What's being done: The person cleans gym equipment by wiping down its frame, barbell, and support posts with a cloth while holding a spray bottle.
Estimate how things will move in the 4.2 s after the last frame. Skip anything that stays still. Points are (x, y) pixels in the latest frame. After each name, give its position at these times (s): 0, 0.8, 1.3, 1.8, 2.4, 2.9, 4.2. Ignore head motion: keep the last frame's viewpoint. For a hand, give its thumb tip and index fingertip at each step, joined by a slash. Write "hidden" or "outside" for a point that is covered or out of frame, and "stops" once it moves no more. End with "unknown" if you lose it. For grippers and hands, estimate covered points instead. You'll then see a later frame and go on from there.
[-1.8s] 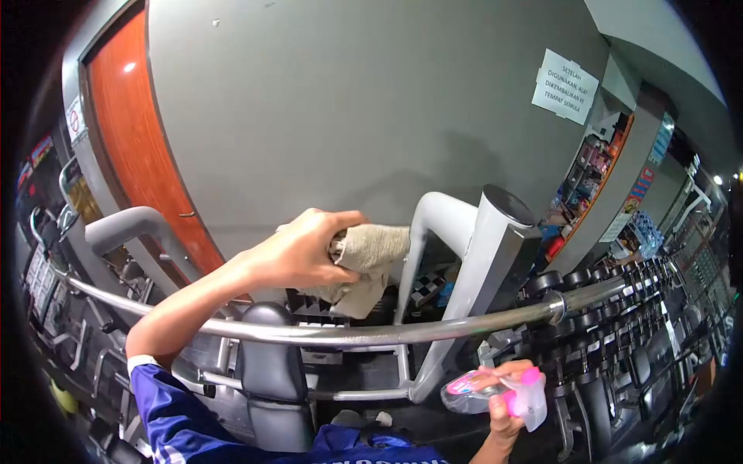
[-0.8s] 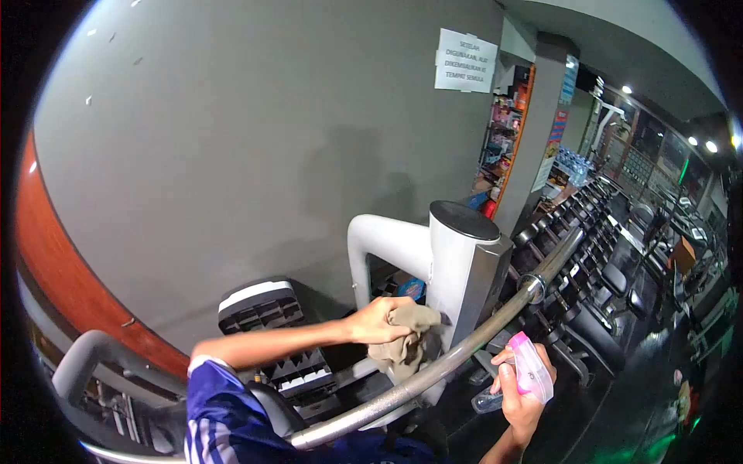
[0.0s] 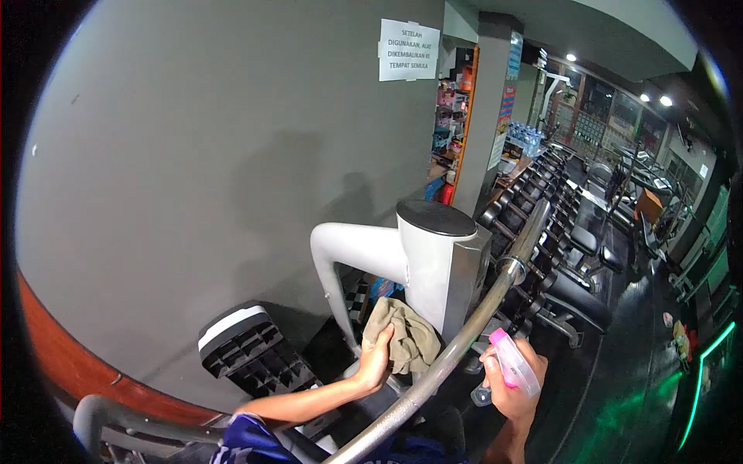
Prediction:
khaki cleaning cloth: (404, 336) (409, 325) (420, 298) (442, 319) (464, 246) (451, 321) (374, 316)
clear spray bottle with pink nozzle: (505, 369) (484, 361) (481, 363) (478, 371) (474, 375) (475, 378) (490, 370)
left hand: (392, 326)/(385, 302) (416, 331)/(390, 310) (427, 314)/(406, 288) (441, 338)/(447, 313) (461, 261)/(459, 238) (446, 340)/(459, 320) (379, 322)/(365, 308)
right hand: (484, 360)/(489, 359) (461, 347)/(470, 345) (462, 348)/(468, 345) (459, 356)/(465, 352) (454, 361)/(458, 356) (460, 364)/(463, 358) (476, 355)/(480, 350)

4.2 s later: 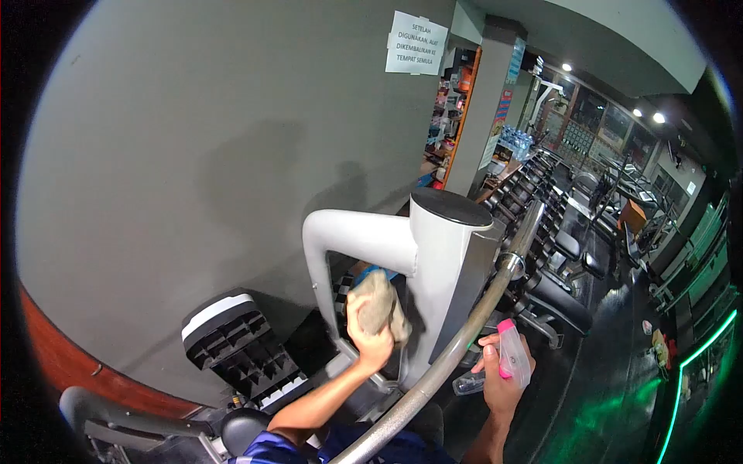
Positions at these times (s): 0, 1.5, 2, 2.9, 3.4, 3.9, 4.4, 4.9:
khaki cleaning cloth: (378, 306) (400, 316) (410, 295) (430, 332) (447, 259) (429, 298) stops
clear spray bottle with pink nozzle: (500, 360) (482, 362) (484, 358) (488, 360) (482, 361) (483, 363) (529, 330) (506, 302)
left hand: (383, 312)/(371, 297) (397, 323)/(398, 306) (413, 315)/(411, 288) (430, 347)/(431, 326) (475, 280)/(491, 251) (436, 314)/(458, 309) (437, 315)/(451, 305) (436, 321)/(446, 300)
right hand: (487, 345)/(490, 340) (461, 350)/(463, 345) (464, 346)/(465, 342) (470, 351)/(473, 346) (464, 352)/(463, 347) (463, 354)/(467, 348) (511, 310)/(514, 311) (481, 289)/(492, 289)

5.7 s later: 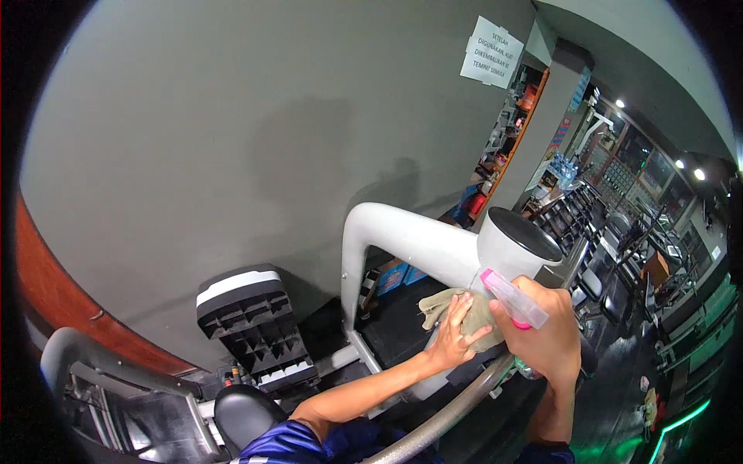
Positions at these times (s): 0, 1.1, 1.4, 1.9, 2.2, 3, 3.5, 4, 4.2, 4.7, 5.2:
khaki cleaning cloth: (467, 317) (477, 258) (459, 240) (367, 209) (438, 213) (371, 209) (352, 228) (460, 271) (453, 282) (429, 278) (381, 258)
clear spray bottle with pink nozzle: (519, 313) (543, 318) (545, 321) (533, 316) (532, 316) (531, 315) (529, 315) (523, 318) (530, 315) stops
left hand: (473, 343)/(492, 328) (477, 278)/(485, 239) (443, 259)/(458, 226) (363, 208)/(365, 196) (427, 218)/(437, 201) (378, 201)/(387, 187) (350, 221)/(343, 208) (450, 294)/(455, 261) (448, 299)/(453, 274) (428, 290)/(429, 268) (386, 253)/(371, 246)
right hand: (495, 305)/(507, 303) (522, 301)/(526, 302) (523, 305)/(528, 301) (510, 302)/(514, 300) (509, 304)/(514, 301) (508, 308)/(512, 301) (507, 309)/(513, 298) (499, 315)/(508, 303) (507, 315)/(513, 298) (510, 310)/(513, 292) (509, 309)/(513, 295)

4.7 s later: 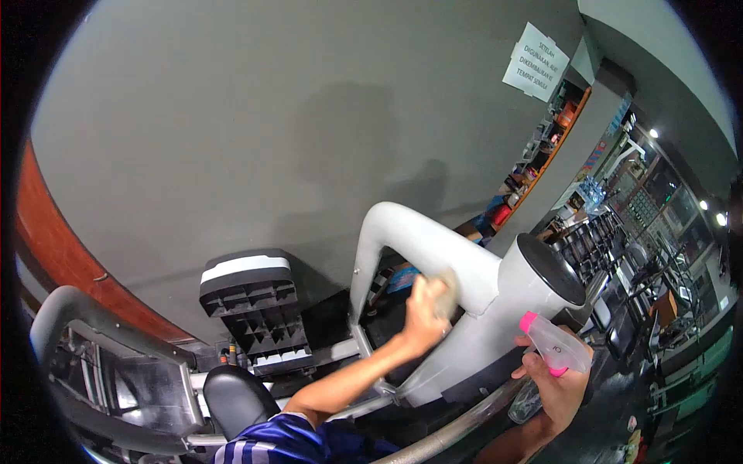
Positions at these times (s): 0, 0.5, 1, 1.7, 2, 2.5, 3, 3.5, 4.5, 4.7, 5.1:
khaki cleaning cloth: (442, 295) (396, 262) (441, 305) (440, 323) (433, 304) (385, 257) (385, 239) (363, 244) (428, 222) (465, 245) (450, 217)
clear spray bottle with pink nozzle: (547, 360) (544, 359) (542, 360) (541, 359) (540, 358) (539, 359) (537, 360) (537, 360) (575, 389) (575, 407) (568, 417)
left hand: (439, 306)/(444, 285) (402, 258)/(387, 249) (443, 297)/(427, 284) (436, 332)/(438, 309) (433, 295)/(426, 283) (381, 244)/(384, 239) (393, 245)/(380, 234) (359, 232)/(361, 228) (418, 243)/(433, 223) (485, 267)/(499, 247) (439, 226)/(448, 215)
right hand: (522, 353)/(529, 333) (521, 352)/(528, 335) (519, 352)/(525, 338) (516, 354)/(528, 332) (518, 351)/(526, 338) (512, 350)/(525, 338) (510, 354)/(526, 331) (510, 354)/(526, 335) (557, 373)/(565, 360) (581, 393)/(578, 378) (570, 404)/(580, 384)

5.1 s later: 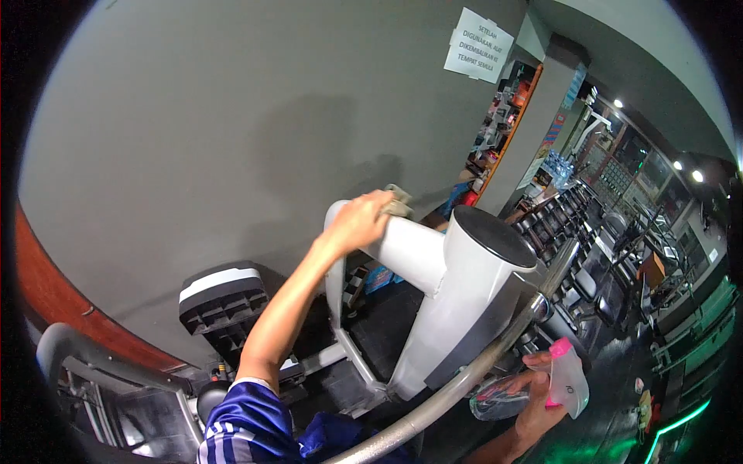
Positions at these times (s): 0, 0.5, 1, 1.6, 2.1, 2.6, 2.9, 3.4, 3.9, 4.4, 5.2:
khaki cleaning cloth: (395, 203) (454, 206) (520, 246) (561, 250) (606, 265) (563, 295) (545, 321) (558, 335) (526, 362) (541, 355) (519, 328)
clear spray bottle with pink nozzle: (541, 385) (551, 387) (560, 391) (583, 366) (608, 365) (601, 383) (596, 386) (592, 391) (591, 391) (585, 393) (577, 401)
left hand: (385, 213)/(393, 201) (444, 201)/(455, 195) (508, 276)/(537, 253) (530, 257)/(559, 231) (627, 217)/(619, 196) (546, 319)/(573, 292) (525, 354)/(547, 334) (531, 367)/(569, 338) (504, 393)/(530, 366) (528, 372)/(539, 345) (506, 342)/(510, 323)
right hand: (539, 371)/(549, 350) (555, 371)/(550, 361) (560, 374)/(557, 366) (585, 349)/(578, 343) (608, 354)/(600, 350) (596, 376)/(592, 373) (592, 381)/(587, 375) (587, 388)/(583, 381) (586, 388)/(581, 381) (579, 392)/(573, 387) (568, 404)/(563, 399)

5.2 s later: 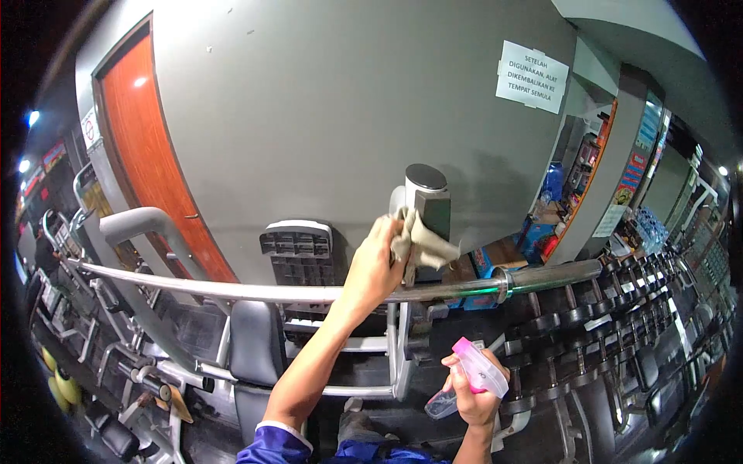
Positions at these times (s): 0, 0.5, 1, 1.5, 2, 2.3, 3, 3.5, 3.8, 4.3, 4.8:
khaki cleaning cloth: (419, 244) (406, 211) (420, 268) (427, 239) (465, 319) (416, 438) outside (402, 454) (474, 380) (446, 223) (456, 230)
clear spray bottle with pink nozzle: (470, 377) (463, 383) (472, 395) (460, 411) (480, 438) outside outside outside (409, 463) (407, 418) (389, 410)
left hand: (405, 251)/(403, 227) (397, 232)/(396, 199) (403, 291)/(419, 259) (455, 253)/(464, 242) (459, 309)/(462, 274) outside/(427, 440) outside outside (439, 456)/(425, 428) (430, 415)/(420, 395) (410, 413)/(407, 385)
right hand: (453, 366)/(453, 359) (448, 370)/(448, 366) (457, 381)/(455, 377) (443, 400)/(443, 393) (467, 430)/(478, 413) outside/(438, 446) outside (407, 451)/(407, 428) (510, 379)/(481, 365) (455, 245)/(443, 218) (457, 255)/(458, 222)

